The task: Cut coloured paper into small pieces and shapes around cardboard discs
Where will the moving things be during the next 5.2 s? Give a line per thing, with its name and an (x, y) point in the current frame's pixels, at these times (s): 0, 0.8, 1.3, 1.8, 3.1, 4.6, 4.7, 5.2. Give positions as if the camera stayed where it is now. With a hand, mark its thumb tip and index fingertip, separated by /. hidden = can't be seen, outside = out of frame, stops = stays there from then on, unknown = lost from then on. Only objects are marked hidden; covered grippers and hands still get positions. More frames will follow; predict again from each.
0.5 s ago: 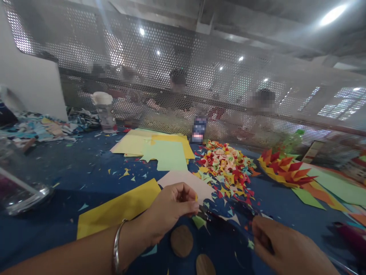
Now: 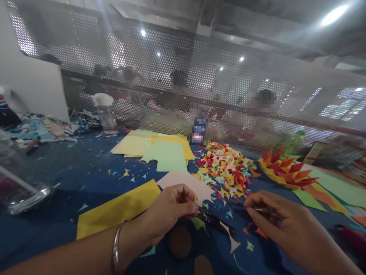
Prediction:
thin blue pen-like tool: (252, 209) (232, 192) (231, 193) (233, 195) (231, 199) (231, 201) stops
small rolled yellow paper strip: (196, 200) (198, 200) (201, 209) (202, 215) (197, 211) stops
left hand: (201, 208)/(195, 203) (204, 204)/(196, 202) (197, 188)/(197, 202) (205, 201)/(200, 211) (205, 203)/(198, 205) (204, 208)/(200, 205) (205, 208)/(201, 205) (204, 201)/(202, 207)
right hand: (247, 210)/(248, 214) (241, 186)/(238, 194) (239, 187)/(236, 195) (240, 188)/(238, 197) (231, 194)/(236, 213) (229, 195)/(232, 214) stops

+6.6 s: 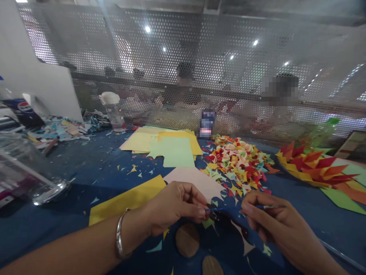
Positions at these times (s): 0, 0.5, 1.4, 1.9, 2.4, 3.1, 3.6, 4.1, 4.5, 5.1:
thin blue pen-like tool: (242, 209) (241, 213) (242, 213) (242, 210) (247, 197) (245, 203) (242, 207) (242, 207) (242, 206) (245, 202)
small rolled yellow paper strip: (206, 212) (205, 217) (206, 219) (207, 215) (189, 180) (190, 187) (188, 194) (188, 196) (200, 194) (202, 192)
left hand: (213, 216)/(207, 205) (211, 225)/(205, 209) (214, 225)/(206, 210) (212, 221)/(207, 210) (200, 190)/(195, 183) (193, 197)/(195, 190) (192, 200)/(192, 202) (195, 200)/(193, 201) (203, 194)/(198, 195) (206, 192)/(198, 194)
right hand: (239, 203)/(246, 219) (239, 205)/(249, 224) (241, 207)/(251, 226) (240, 204)/(248, 221) (250, 195)/(254, 209) (247, 202)/(250, 214) (243, 206)/(245, 219) (242, 206)/(245, 220) (242, 206)/(245, 218) (250, 203)/(251, 215)

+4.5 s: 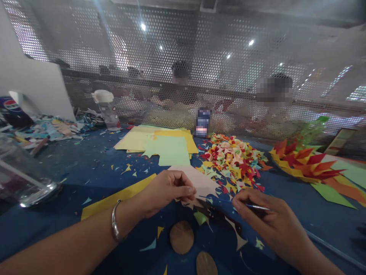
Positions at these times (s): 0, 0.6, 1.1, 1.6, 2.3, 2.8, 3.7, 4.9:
thin blue pen-like tool: (234, 202) (237, 198) (239, 200) (239, 201) (237, 205) (234, 216) (232, 224) (237, 221)
small rolled yellow paper strip: (193, 191) (195, 190) (195, 187) (197, 188) (196, 188) (195, 188) (195, 188) (190, 180)
left hand: (197, 191)/(192, 192) (199, 189)/(191, 191) (197, 184)/(191, 188) (198, 186)/(192, 189) (201, 191)/(192, 181) (198, 191)/(191, 182) (200, 191)/(193, 182) (193, 188)/(196, 181)
right hand: (234, 202)/(237, 214) (241, 199)/(243, 210) (244, 199)/(244, 212) (243, 202)/(243, 214) (241, 205)/(239, 215) (238, 218)/(232, 218) (235, 221)/(226, 222) (238, 219)/(234, 229)

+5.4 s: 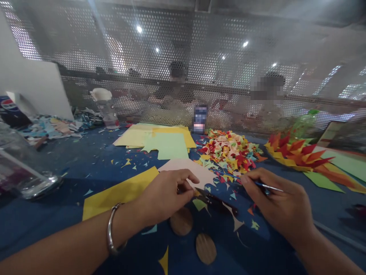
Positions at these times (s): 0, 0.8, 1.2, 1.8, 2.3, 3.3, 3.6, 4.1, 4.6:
thin blue pen-like tool: (252, 182) (240, 180) (247, 178) (236, 184) (257, 200) hidden hidden hidden hidden
small rolled yellow paper strip: (191, 186) (184, 184) hidden hidden hidden hidden (186, 176) (186, 195) (195, 195)
left hand: (195, 193)/(199, 187) (191, 190)/(192, 191) unknown
right hand: (246, 180)/(245, 188) (237, 180)/(241, 191) (238, 177)/(244, 189) (233, 184)/(238, 193) (265, 213)/(269, 212) (228, 208)/(229, 208) (230, 202)/(232, 202) (219, 202)/(219, 206) (219, 202)/(216, 207)

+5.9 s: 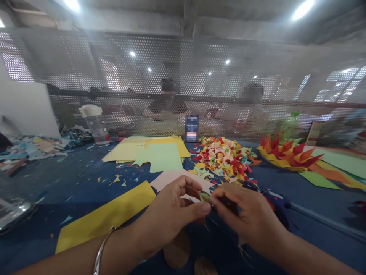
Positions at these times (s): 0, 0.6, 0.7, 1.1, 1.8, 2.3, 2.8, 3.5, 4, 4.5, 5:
small folded green paper piece: (206, 197) (204, 199) (204, 199) (205, 198) (205, 205) (208, 211) (210, 212) (204, 207) (205, 224) (203, 236) (208, 205)
left hand: (211, 206)/(203, 192) (207, 199)/(203, 197) (206, 199)/(203, 197) (204, 200)/(202, 198) (206, 206)/(204, 201) (199, 213)/(204, 210) (200, 214)/(205, 212) (200, 205)/(198, 193) (203, 219)/(206, 201) (206, 216)/(207, 200) (201, 207)/(205, 207)
right hand: (213, 199)/(214, 208) (211, 200)/(211, 210) (210, 200)/(211, 210) (211, 201)/(213, 213) (212, 209)/(210, 214) (215, 213)/(210, 217) (216, 212)/(210, 217) (215, 211)/(208, 215) (213, 221)/(199, 215) (214, 234)/(204, 239) (217, 209)/(211, 209)

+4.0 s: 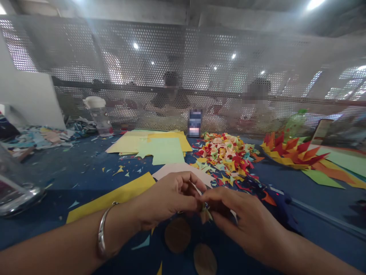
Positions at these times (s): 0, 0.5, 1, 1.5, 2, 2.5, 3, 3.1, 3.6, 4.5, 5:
small rolled yellow paper strip: (197, 189) (198, 196) (201, 196) (205, 195) (200, 190) (198, 191) (205, 198) stops
small folded green paper piece: (206, 213) (203, 224) (209, 196) (212, 197) (211, 198) stops
left hand: (204, 209)/(207, 193) (207, 206)/(208, 191) (202, 197)/(206, 197) (205, 200)/(208, 200) (202, 201)/(208, 197) (198, 201)/(205, 201) (203, 206)/(207, 205) (205, 207)/(207, 205) (205, 204)/(207, 203) (207, 206)/(207, 203) (200, 204)/(206, 205)
right hand: (214, 212)/(200, 205) (214, 223)/(204, 227) (218, 200)/(212, 200) (217, 199)/(214, 201) (216, 201)/(212, 202) (215, 203)/(211, 204) (214, 203)/(212, 205) (214, 202)/(212, 205) (215, 202)/(212, 204) (215, 204)/(213, 208) (214, 202)/(210, 205)

